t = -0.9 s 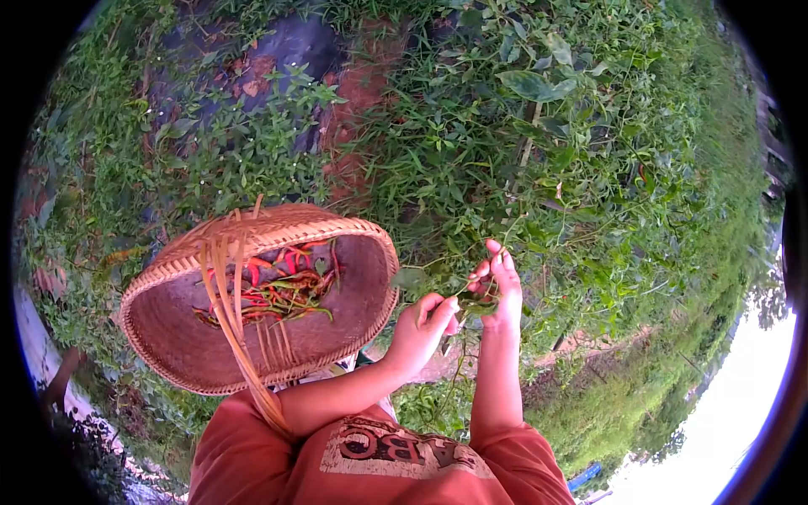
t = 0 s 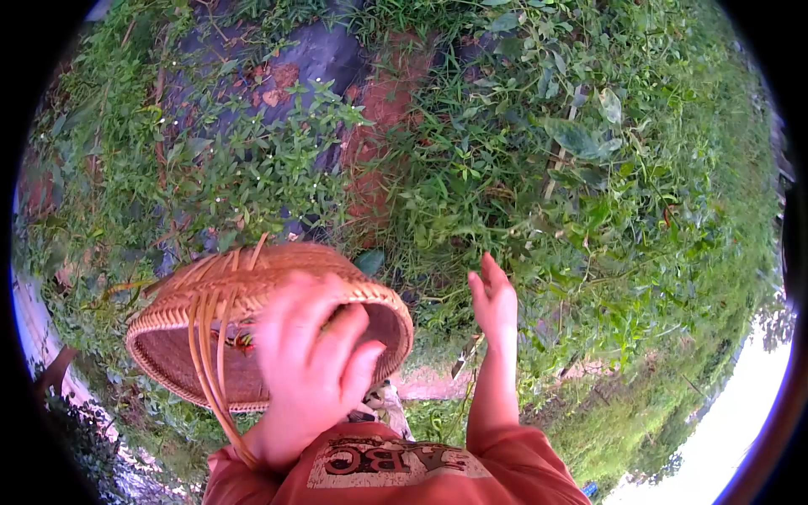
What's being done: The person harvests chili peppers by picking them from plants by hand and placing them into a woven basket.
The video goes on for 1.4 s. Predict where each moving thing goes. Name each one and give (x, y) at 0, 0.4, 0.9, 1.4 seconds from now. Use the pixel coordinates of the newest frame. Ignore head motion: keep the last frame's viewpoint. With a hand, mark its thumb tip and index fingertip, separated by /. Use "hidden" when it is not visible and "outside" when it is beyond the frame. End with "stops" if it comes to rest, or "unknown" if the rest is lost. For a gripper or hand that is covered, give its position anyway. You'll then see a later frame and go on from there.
woven basket: (268, 326) (274, 298) (291, 283) (291, 309)
red chili pepper: hidden hidden (416, 141) (452, 170)
left hand: (377, 348)/(349, 312) (324, 324)/(299, 287) (333, 311)/(315, 275) (348, 325)/(322, 293)
right hand: (481, 272)/(487, 257) (432, 142)/(436, 138) (433, 146)/(444, 135) (493, 154)/(479, 154)

